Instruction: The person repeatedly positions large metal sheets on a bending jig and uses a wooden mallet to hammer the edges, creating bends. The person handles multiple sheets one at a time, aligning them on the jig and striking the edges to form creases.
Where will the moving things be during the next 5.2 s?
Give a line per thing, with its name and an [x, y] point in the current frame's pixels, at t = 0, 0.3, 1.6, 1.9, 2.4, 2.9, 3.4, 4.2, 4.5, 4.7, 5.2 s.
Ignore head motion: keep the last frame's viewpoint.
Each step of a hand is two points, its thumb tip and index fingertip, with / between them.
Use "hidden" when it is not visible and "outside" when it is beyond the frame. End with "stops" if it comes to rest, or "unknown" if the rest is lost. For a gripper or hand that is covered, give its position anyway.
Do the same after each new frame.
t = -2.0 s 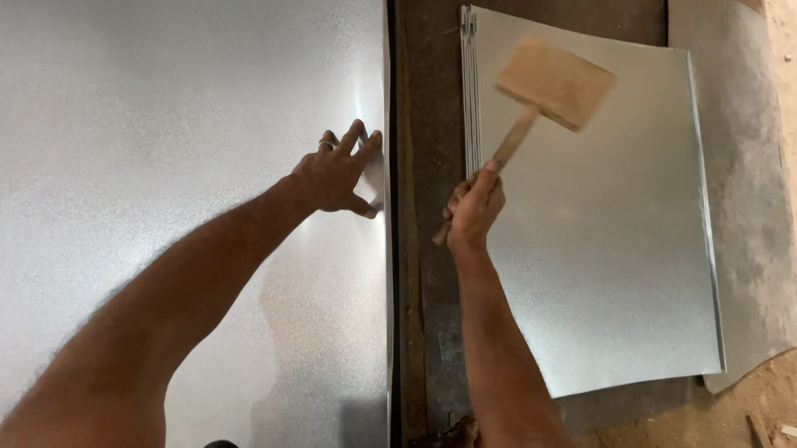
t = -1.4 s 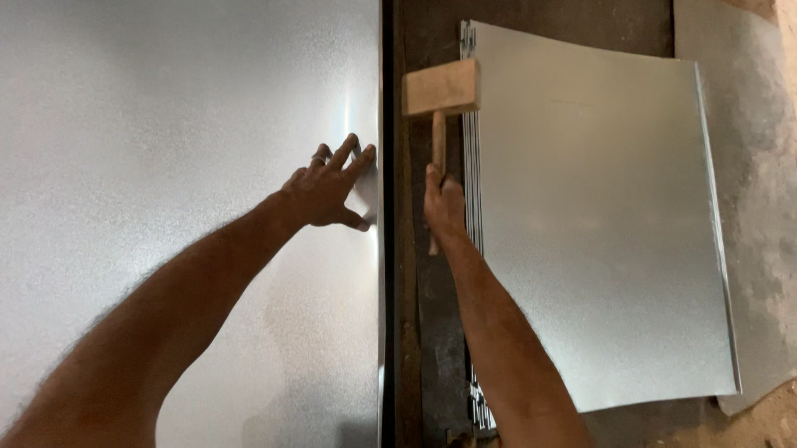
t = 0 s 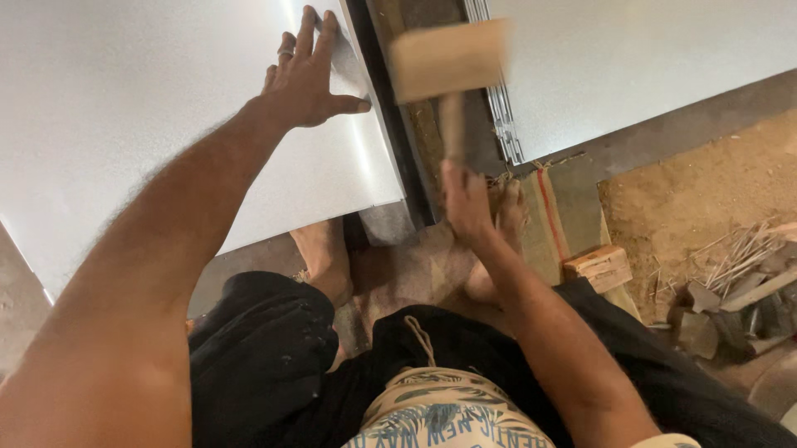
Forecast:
wooden mallet: [451, 95] [446, 148] outside outside outside outside outside outside outside outside outside
large galvanized metal sheet: [168, 75] [188, 85] [129, 18] outside outside outside outside outside outside outside outside
left hand: [364, 113]/[330, 17] [360, 113]/[330, 16] [348, 84]/outside [352, 86]/outside [352, 88]/outside outside outside outside outside outside outside
right hand: [467, 150]/[454, 179] [470, 197]/[458, 225] [471, 78]/[458, 109] [437, 30]/[432, 66] outside outside outside outside outside outside outside

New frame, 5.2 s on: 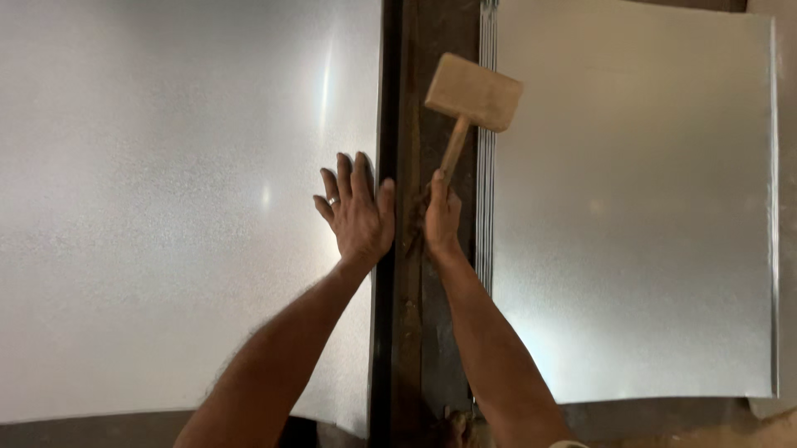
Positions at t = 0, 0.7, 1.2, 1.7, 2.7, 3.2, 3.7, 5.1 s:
wooden mallet: [463, 122] [456, 354] outside outside outside outside outside [474, 50]
large galvanized metal sheet: [174, 168] [151, 204] [151, 204] [112, 202] [713, 280] [537, 209] [541, 199] [546, 197]
left hand: [384, 183]/[356, 155] [283, 277]/[290, 238] [27, 392]/[51, 377] outside [523, 357]/[545, 327] [378, 275]/[387, 253] [395, 264]/[405, 248] [413, 202]/[414, 191]
right hand: [436, 173]/[423, 192] [441, 382]/[432, 406] [501, 417]/[519, 408] [340, 404]/[344, 384] [402, 394]/[400, 388] outside outside [479, 140]/[474, 159]

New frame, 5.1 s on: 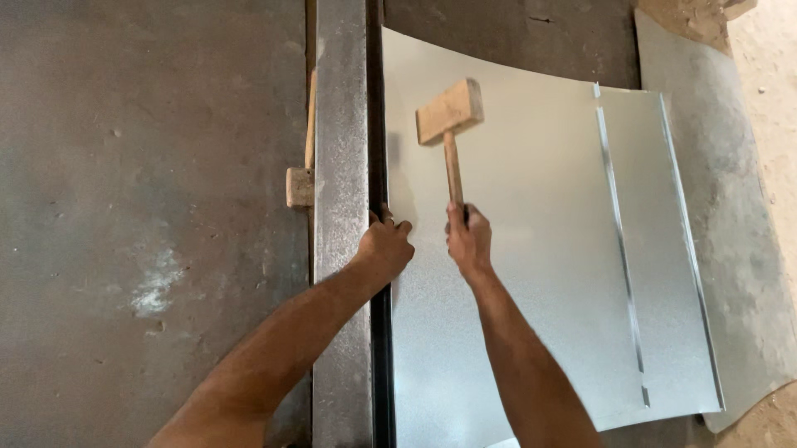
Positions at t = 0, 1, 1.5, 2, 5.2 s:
wooden mallet: [448, 134] [418, 19] [429, 23] [420, 28] outside
large galvanized metal sheet: [511, 249] [508, 239] [505, 234] [503, 232] hidden
left hand: [393, 259]/[393, 249] [383, 276]/[393, 255] [395, 290]/[386, 257] [385, 271]/[386, 246] unknown
right hand: [450, 202]/[446, 219] [420, 89]/[418, 109] [425, 92]/[421, 112] [420, 94]/[417, 114] outside

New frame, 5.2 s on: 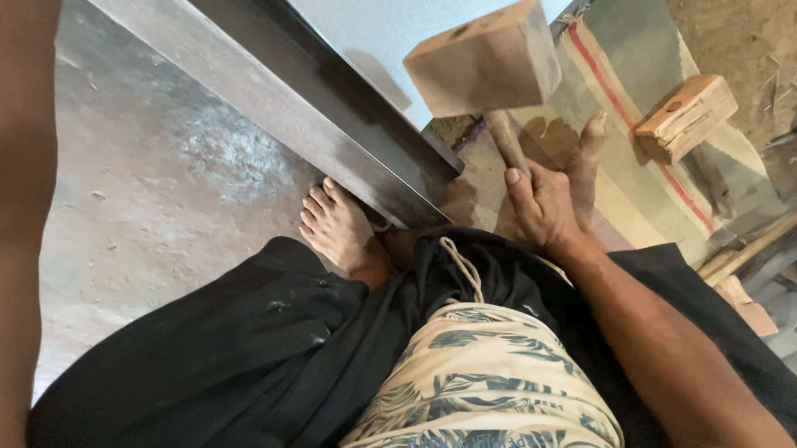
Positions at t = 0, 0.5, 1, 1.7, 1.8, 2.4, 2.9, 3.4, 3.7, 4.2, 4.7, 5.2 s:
wooden mallet: [491, 93] [445, 56] outside outside outside outside outside outside outside outside outside outside
right hand: [508, 172]/[512, 186] [478, 138]/[491, 142] [424, 73]/[442, 98] [463, 80]/[465, 102] [452, 60]/[459, 78] outside/[391, 8] outside outside outside outside outside outside

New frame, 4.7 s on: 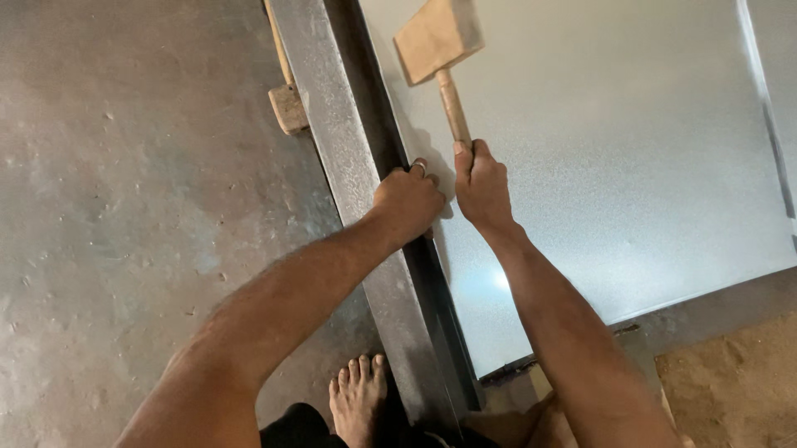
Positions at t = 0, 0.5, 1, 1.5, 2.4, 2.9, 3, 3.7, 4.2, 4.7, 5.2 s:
wooden mallet: [442, 66] [410, 28] outside outside outside outside outside [708, 240] [751, 372] stops
large galvanized metal sheet: [579, 131] [578, 108] [569, 100] [556, 97] [556, 70] [559, 62] [557, 64] [559, 112] [534, 141] [481, 106] [491, 88]
left hand: [421, 228]/[421, 205] [422, 221]/[425, 207] [426, 236]/[426, 208] [425, 223]/[427, 209] [423, 220]/[428, 207] [421, 221]/[427, 207] [420, 221]/[426, 207] [435, 270]/[436, 231] [425, 251]/[387, 235] [334, 241]/[309, 188] [288, 163]/[268, 127]
right hand: [457, 145]/[458, 163] [435, 98]/[444, 116] [422, 53]/[428, 75] [413, 4]/[415, 35] outside outside outside [712, 297]/[699, 313] [766, 324]/[778, 319] [672, 221]/[682, 210] [703, 171]/[685, 169]

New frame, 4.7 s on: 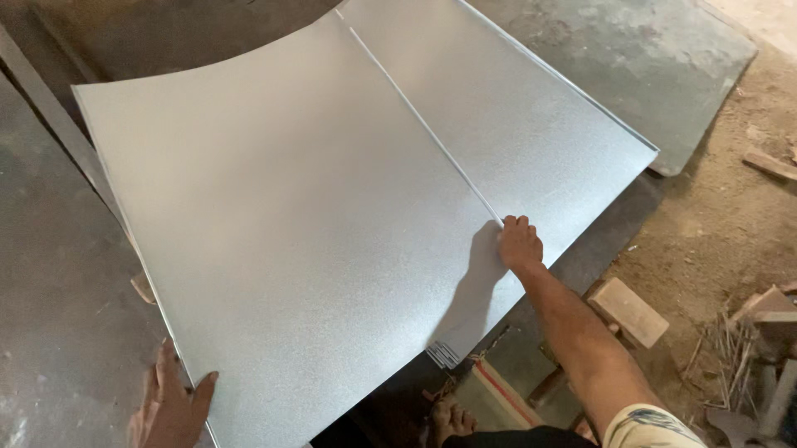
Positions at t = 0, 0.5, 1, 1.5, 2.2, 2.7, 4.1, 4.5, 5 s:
wooden mallet: [615, 326] [615, 326] [615, 326] [615, 326] [615, 326] [615, 326] hidden [378, 169] [120, 106]
large galvanized metal sheet: [293, 224] [283, 212] [263, 244] [218, 271] [337, 222] [363, 217] [355, 207] [342, 202] [328, 193]
left hand: [208, 381]/[172, 345] [150, 333]/[129, 312] [369, 288]/[344, 279] [231, 440]/[241, 439] [286, 337]/[282, 312] [276, 321]/[268, 299] [268, 307]/[262, 291] [267, 313]/[261, 292] [266, 300]/[269, 293]
right hand: [503, 234]/[507, 222] [468, 197]/[468, 199] [391, 363]/[390, 349] [431, 320]/[450, 303] [403, 417]/[397, 399] [353, 398]/[359, 393] unknown

